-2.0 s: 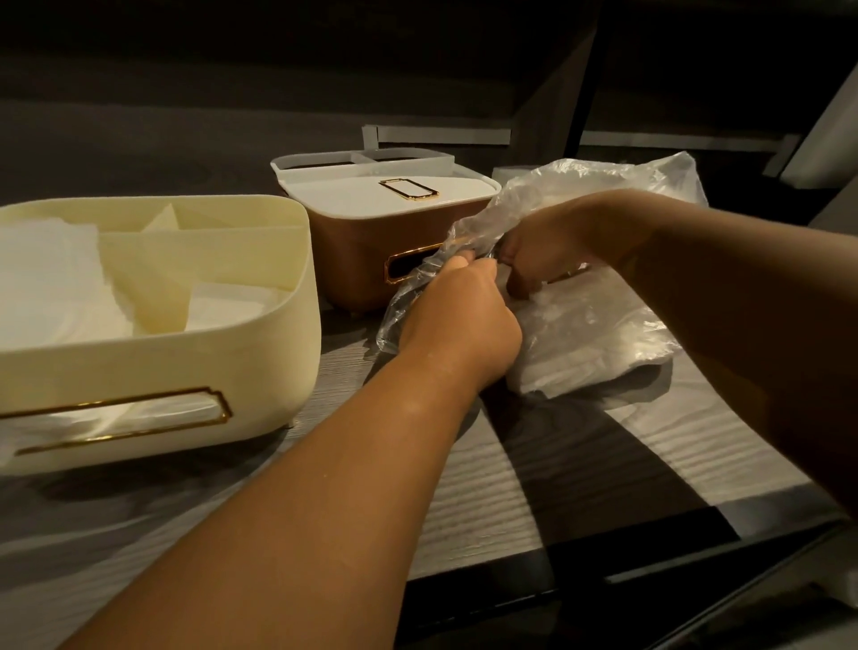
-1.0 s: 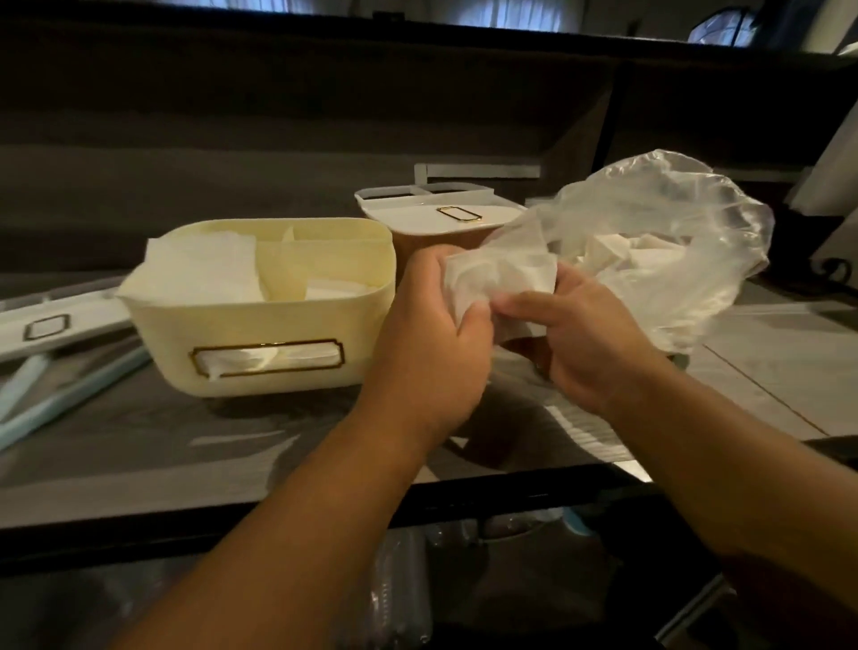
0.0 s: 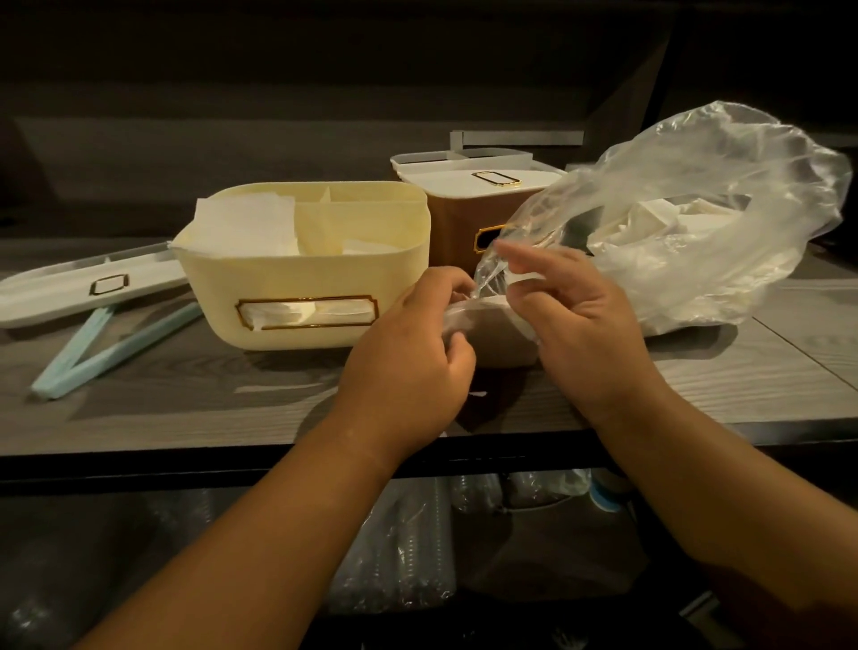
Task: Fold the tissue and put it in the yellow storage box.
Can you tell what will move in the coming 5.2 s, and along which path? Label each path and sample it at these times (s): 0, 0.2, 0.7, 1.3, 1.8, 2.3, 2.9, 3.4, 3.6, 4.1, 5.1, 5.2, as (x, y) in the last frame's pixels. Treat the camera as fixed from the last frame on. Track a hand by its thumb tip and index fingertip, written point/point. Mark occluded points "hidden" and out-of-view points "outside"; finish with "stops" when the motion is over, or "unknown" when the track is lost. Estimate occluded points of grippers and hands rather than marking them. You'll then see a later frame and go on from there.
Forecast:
white folded tissue: (493, 326) (490, 328) (495, 326) (487, 324) (403, 188) (373, 231) (370, 242) (368, 251) stops
left hand: (467, 331)/(477, 276) (468, 326)/(478, 284) (472, 338)/(472, 276) (475, 339)/(456, 276) (376, 65)/(372, 69) (353, 256)/(339, 257) (316, 195)/(305, 208) (601, 131)/(619, 112) (623, 236)/(630, 220) (621, 301)/(613, 243) (631, 339)/(611, 237) (637, 341)/(609, 239)
right hand: (514, 284)/(497, 235) (507, 274)/(482, 258) (500, 326)/(484, 260) (493, 334)/(482, 261) (423, 158)/(419, 87) (363, 231)/(336, 185) (355, 267)/(351, 259) (609, 213)/(607, 208) (675, 242)/(636, 246) (655, 278)/(606, 261) (635, 284)/(618, 282) (638, 286)/(616, 283)

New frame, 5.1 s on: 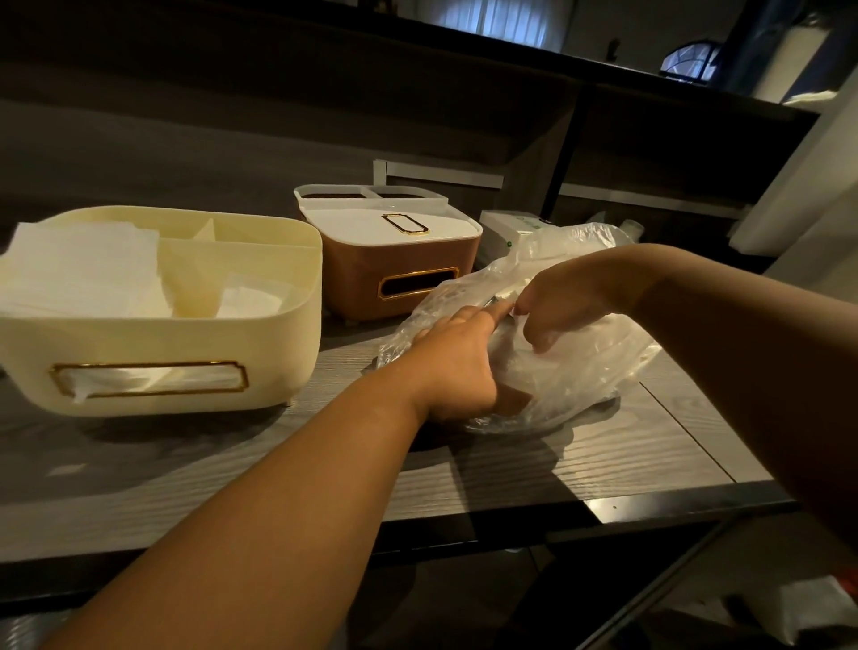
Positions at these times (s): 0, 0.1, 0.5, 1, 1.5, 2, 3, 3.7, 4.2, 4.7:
white folded tissue: hidden hidden (513, 332) (529, 330) (528, 320) (524, 270) (319, 400) (282, 405) (307, 414) (306, 431)
left hand: (524, 402)/(513, 294) (529, 404)/(511, 296) (543, 378)/(502, 293) (535, 344)/(501, 290) (530, 337)/(495, 292) (532, 292)/(499, 252) (251, 406)/(230, 361) (216, 404)/(195, 353) (247, 442)/(247, 364) (252, 448)/(246, 379)
right hand: (533, 343)/(520, 336) (535, 345)/(518, 338) (529, 342)/(507, 326) (518, 312)/(498, 308) (506, 290)/(499, 299) (505, 251)/(500, 240) (355, 376)/(354, 342) (352, 437)/(328, 356) (374, 394)/(342, 354) (379, 392)/(326, 349)

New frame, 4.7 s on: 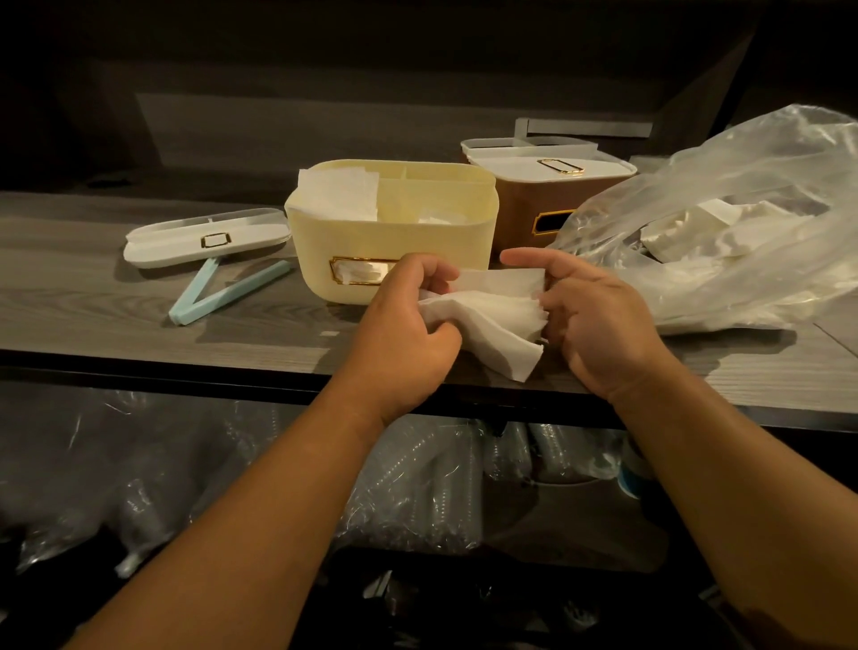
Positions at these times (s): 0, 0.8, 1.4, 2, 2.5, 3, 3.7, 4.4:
white folded tissue: (491, 319) (504, 332) (497, 318) (491, 321) (485, 321) (484, 312) (446, 208) hidden
left hand: (455, 324)/(457, 269) (471, 328)/(482, 310) (473, 319)/(466, 271) (472, 313)/(447, 246) (445, 310)/(454, 257) (468, 315)/(457, 265) (435, 206)/(435, 201) (397, 213)/(393, 211)
right hand: (545, 298)/(505, 259) (540, 302)/(516, 264) (546, 250)/(508, 260) (500, 315)/(500, 272) (488, 318)/(494, 278) (486, 324)/(488, 265) (429, 215)/(405, 174) (424, 243)/(418, 235)

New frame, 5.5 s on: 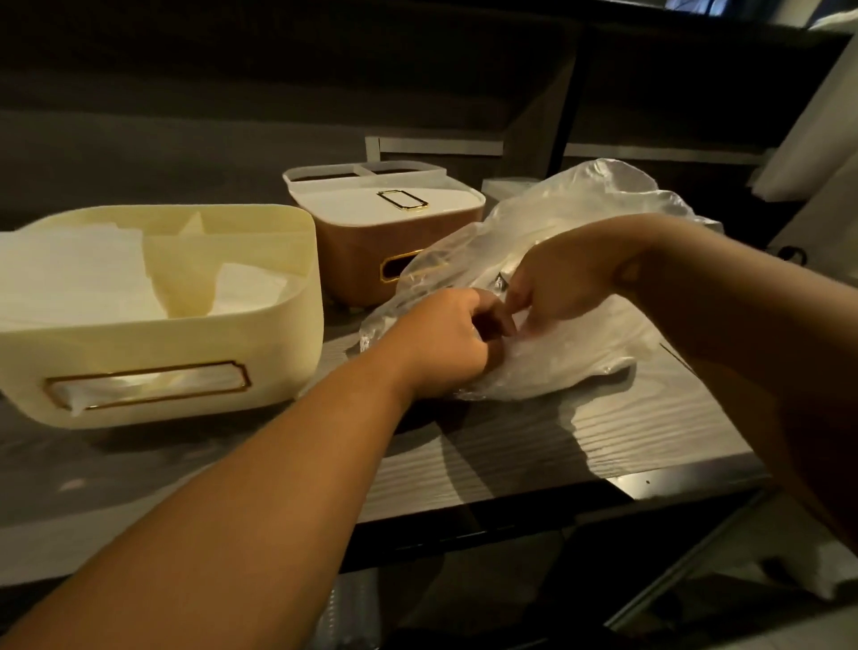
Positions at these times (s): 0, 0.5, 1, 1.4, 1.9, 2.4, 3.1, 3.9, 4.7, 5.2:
white folded tissue: hidden (506, 274) (469, 232) (321, 401) (351, 400) (335, 404) (360, 402) (358, 401) (348, 386) (368, 380)
left hand: (510, 346)/(520, 332) (515, 299)/(486, 245) (453, 245)/(429, 226) (299, 476)/(226, 353) (318, 444)/(292, 385) (261, 382)/(262, 375) (369, 402)/(331, 380) (323, 360)/(319, 362) (312, 333)/(278, 277) (313, 367)/(276, 333)
right hand: (514, 333)/(502, 320) (516, 286)/(514, 272) (477, 211)/(477, 176) (340, 388)/(333, 355) (355, 393)/(344, 348) (359, 394)/(346, 346) (358, 372)/(340, 356) (371, 373)/(353, 352) (400, 322)/(361, 347) (463, 295)/(373, 336)

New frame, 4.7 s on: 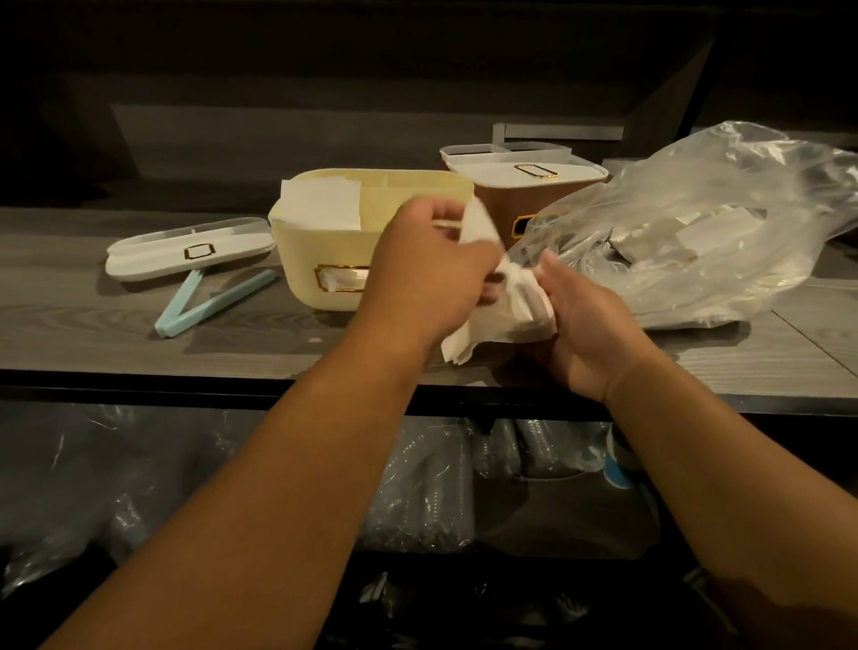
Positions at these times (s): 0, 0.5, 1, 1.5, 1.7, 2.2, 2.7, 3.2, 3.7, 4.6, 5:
white folded tissue: (499, 295) (512, 295) (488, 301) (463, 329) (466, 328) (471, 321) (472, 317) (466, 316) (465, 321) (423, 250) (406, 220)
left hand: (492, 243)/(471, 206) (481, 274)/(459, 248) (469, 282)/(431, 284) (443, 325)/(433, 283) (433, 319)/(440, 280) (449, 327)/(434, 268) (435, 329)/(433, 272) (436, 317)/(431, 269) (440, 314)/(438, 267) (410, 219)/(404, 213) (385, 214)/(381, 219)
right hand: (540, 255)/(502, 277) (592, 237)/(511, 270) (501, 313)/(498, 274) (488, 333)/(485, 280) (489, 328)/(485, 278) (482, 323)/(491, 256) (474, 330)/(486, 271) (470, 323)/(490, 271) (476, 325)/(489, 276) (409, 227)/(390, 195) (406, 219)/(410, 207)

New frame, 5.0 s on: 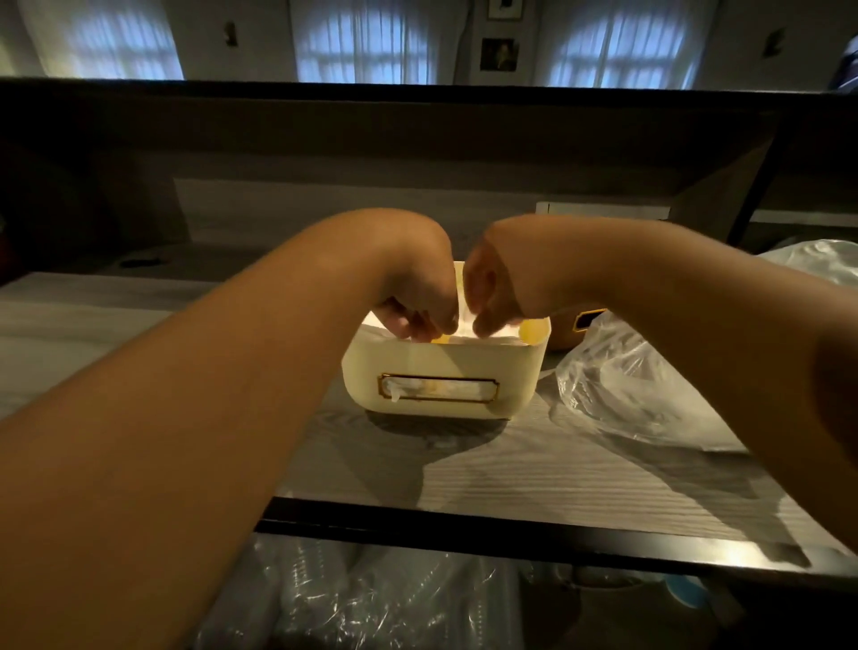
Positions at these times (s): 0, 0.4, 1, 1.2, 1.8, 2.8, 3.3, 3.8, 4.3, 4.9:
white folded tissue: (472, 326) (482, 330) (496, 335) (487, 329) hidden hidden hidden hidden hidden hidden
white lid with gold handle: (243, 333) (243, 333) (243, 333) (244, 332) (246, 327) (423, 256) (446, 299) (442, 301) (441, 304) (411, 278)
yellow storage box: (445, 357) (445, 357) (445, 357) (445, 357) (445, 357) (445, 357) (445, 357) (445, 357) (438, 355) (404, 318)
left hand: (451, 321)/(446, 323) (463, 343)/(463, 345) (406, 332)/(402, 324) (397, 314)/(401, 308) (194, 347)/(206, 330) (353, 276)/(354, 276) (380, 334)/(382, 333) (447, 348)/(441, 254) (446, 381)/(441, 278) (412, 342)/(397, 253)
right hand: (472, 325)/(473, 308) (479, 352)/(468, 330) (439, 342)/(443, 331) (427, 317)/(439, 306) (265, 328)/(261, 315) (445, 293)/(459, 289) (469, 339)/(469, 335) (463, 338)/(460, 284) (464, 365)/(454, 292) (425, 329)/(424, 264)

